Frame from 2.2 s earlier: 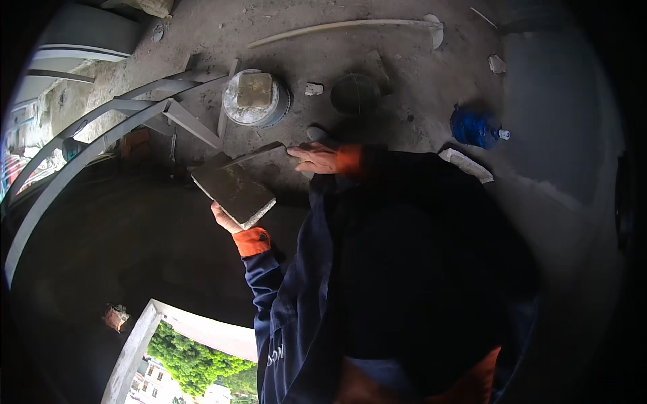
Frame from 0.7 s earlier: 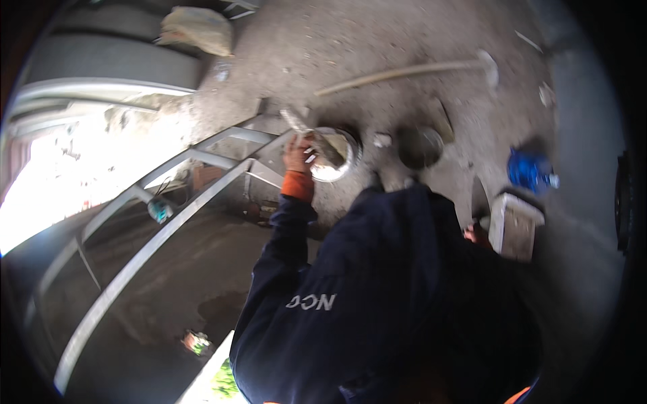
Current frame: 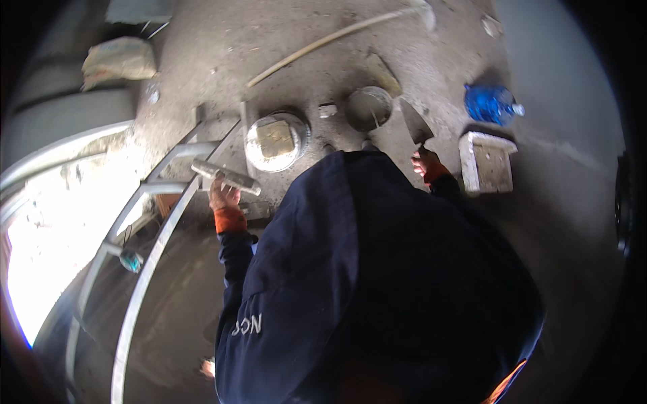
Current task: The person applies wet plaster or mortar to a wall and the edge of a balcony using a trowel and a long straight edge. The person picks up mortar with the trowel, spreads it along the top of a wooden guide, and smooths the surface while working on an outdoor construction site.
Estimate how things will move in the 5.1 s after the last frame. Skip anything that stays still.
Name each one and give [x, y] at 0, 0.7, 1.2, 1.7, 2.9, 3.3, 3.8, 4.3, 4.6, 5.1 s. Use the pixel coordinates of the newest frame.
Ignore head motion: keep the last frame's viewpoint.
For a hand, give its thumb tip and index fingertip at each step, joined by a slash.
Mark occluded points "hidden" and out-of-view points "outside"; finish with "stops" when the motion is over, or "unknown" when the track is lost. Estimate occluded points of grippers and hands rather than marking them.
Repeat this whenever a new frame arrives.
white rectangular plastering float: [226, 177] [240, 131] [214, 53] [162, 79] hidden [114, 129] [113, 131] [107, 142] [104, 147] [108, 157]
pointed trowel with wooden handle: [417, 127] [382, 58] outside [101, 77] [70, 169] [73, 154] [76, 155] [72, 161] [69, 164] [75, 169]
long aluminum straight edge: [43, 245] [43, 245] [43, 245] [43, 245] [17, 209] [18, 232] [21, 232] [30, 234] [30, 238] [36, 223]
left hand: [221, 177]/[221, 173] [211, 129]/[211, 140] [173, 43]/[164, 70] [116, 79]/[113, 110] [38, 195]/[39, 195] [29, 169]/[26, 174] [32, 204]/[33, 209] [39, 219]/[41, 218] stops
right hand: [412, 158]/[413, 156] [392, 82]/[395, 82] [211, 0]/outside [117, 71]/[115, 69] [73, 164]/[75, 157] [76, 159]/[77, 151] [78, 158]/[79, 152] [75, 168]/[76, 162] [73, 176]/[76, 172] [77, 177]/[78, 174]

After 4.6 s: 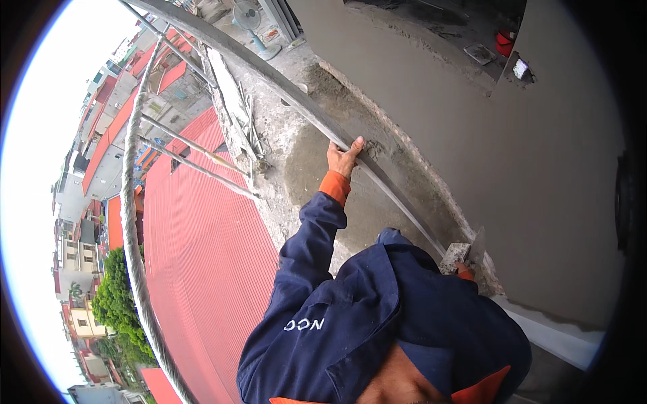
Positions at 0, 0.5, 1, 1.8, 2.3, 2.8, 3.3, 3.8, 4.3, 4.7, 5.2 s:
white rectangular plastering float: [454, 259] [439, 263] [418, 231] stops
pointed trowel with wooden handle: [477, 248] [453, 243] [394, 153] [399, 174] [325, 75] [338, 105] [328, 100] [275, 36] [243, 9] [264, 3] [303, 53]
long aluminum straight edge: [321, 123] [296, 75] [309, 78] [310, 75] [294, 41] [286, 47] [271, 37] [260, 31] [250, 25] [253, 24] [263, 23]
left hand: [360, 137]/[348, 137] [297, 78]/[292, 88] [256, 39]/[270, 44] [258, 26]/[268, 31] [262, 15]/[273, 16] [246, 17]/[258, 16] [251, 25]/[264, 27] [257, 29]/[270, 32] [260, 29]/[272, 33] [259, 25]/[272, 27] [257, 16]/[273, 20]
right hand: [457, 262]/[460, 267] [439, 250]/[444, 254] [379, 171]/[382, 172] [394, 177]/[396, 183] [316, 82]/[321, 88] [330, 106]/[337, 112] [317, 99]/[321, 107] [272, 43]/[277, 46] [242, 14]/[249, 13] [254, 19]/[262, 19] [291, 65]/[299, 66]

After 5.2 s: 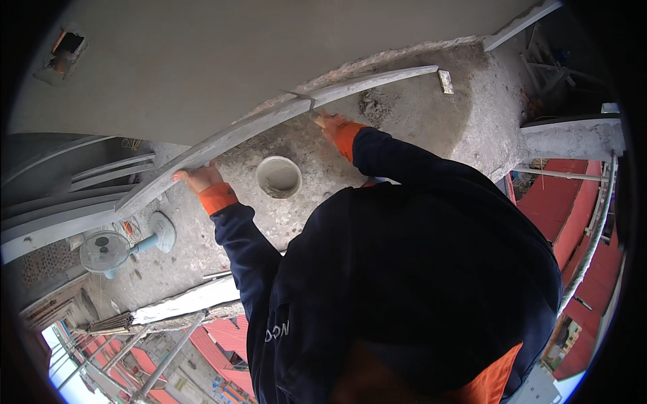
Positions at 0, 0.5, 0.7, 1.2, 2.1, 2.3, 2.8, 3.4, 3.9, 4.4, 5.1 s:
pointed trowel with wooden handle: [305, 102] [343, 92] [401, 69] [438, 81] [431, 65] [441, 58] [459, 50] [511, 21] [478, 6] [485, 3] outside
long aluminum straight edge: [271, 118] [294, 100] [303, 98] [327, 82] [367, 38] [382, 41] [421, 39] [406, 12] [388, 0] outside outside
left hand: [171, 175]/[181, 150] [159, 169]/[165, 138] [156, 145]/[160, 136] [138, 113]/[140, 127] [216, 30]/[232, 20] [230, 1]/outside [285, 35]/[267, 50] [326, 13]/[308, 46] [307, 8]/[294, 29] outside/[289, 17] outside
right hand: [328, 127]/[332, 115] [363, 128]/[367, 117] [402, 98]/[406, 94] [429, 97]/[433, 96] [416, 69]/[412, 77] [421, 56]/[415, 64] [440, 39]/[434, 43] [493, 8]/[486, 12] outside outside outside

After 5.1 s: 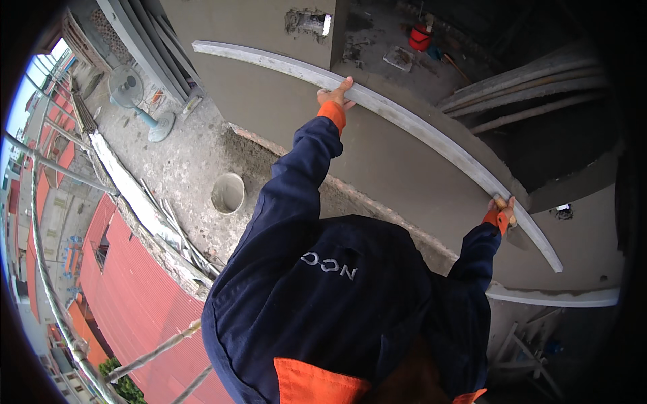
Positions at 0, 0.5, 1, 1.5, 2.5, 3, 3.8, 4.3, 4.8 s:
long aluminum straight edge: [414, 125] [417, 126] [419, 131] [446, 151] [441, 151] [453, 156] [452, 151] [424, 130] [412, 123]
left hand: [351, 80]/[328, 91] [354, 79]/[333, 89] [352, 79]/[330, 90] [341, 76]/[336, 86] [336, 78]/[327, 88] [333, 74]/[324, 82] [334, 70]/[330, 77] [343, 72]/[329, 82] [346, 75]/[332, 85]

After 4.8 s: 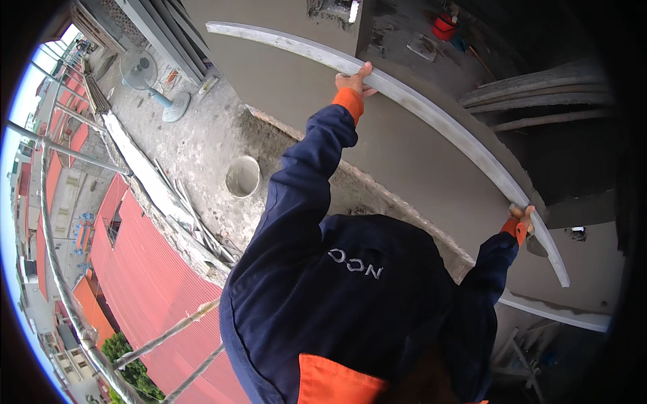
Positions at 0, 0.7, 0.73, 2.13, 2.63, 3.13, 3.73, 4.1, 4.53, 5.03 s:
pointed trowel with wooden handle: [532, 240] [531, 239] [534, 242] [530, 238] [497, 250] [478, 191] [379, 261] [341, 252] [334, 229] [356, 230]
long aluminum straight edge: [437, 120] [443, 126] [453, 132] [495, 174] [508, 163] [482, 151] [478, 95] [404, 89] [380, 117] [409, 104]
left hand: [370, 64]/[355, 73] [372, 66]/[345, 66] [374, 68]/[343, 66] [431, 124]/[388, 85] [433, 113]/[396, 81] [434, 119]/[404, 90] [450, 118]/[424, 99] [438, 90]/[423, 69] [464, 121]/[453, 104] [450, 103]/[441, 85]
right hand: [534, 207]/[528, 211] [533, 209]/[527, 208] [533, 210]/[526, 208] [524, 199]/[520, 203] [485, 240]/[479, 245] [461, 204]/[469, 210] [366, 270]/[368, 273] [337, 264]/[336, 268] [330, 232]/[326, 234] [348, 233]/[347, 235]

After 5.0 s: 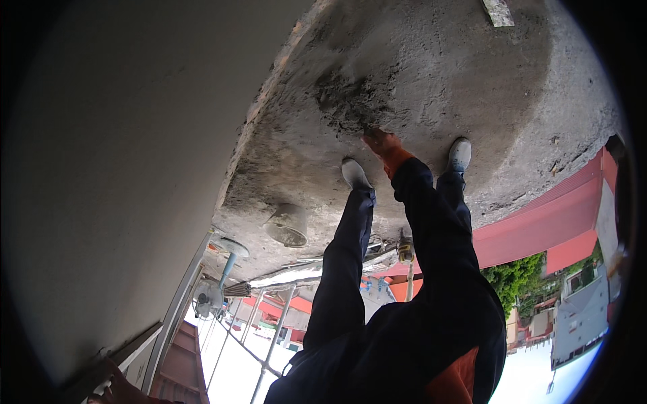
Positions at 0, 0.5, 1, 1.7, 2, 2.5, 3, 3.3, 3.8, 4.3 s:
pointed trowel with wooden handle: [359, 116] [453, 258] hidden hidden hidden hidden hidden hidden hidden hidden
long aluminum straight edge: [116, 364] [54, 351] [79, 386] hidden hidden hidden hidden [87, 395] hidden [84, 395]
left hand: [88, 385]/[82, 368] [96, 375]/[118, 364] [97, 388]/[117, 373] [97, 391]/[118, 377] [100, 395]/[118, 377] [100, 394]/[117, 371] [98, 396]/[118, 378] stops
right hand: [361, 139]/[368, 131] [496, 315]/[502, 297] unknown

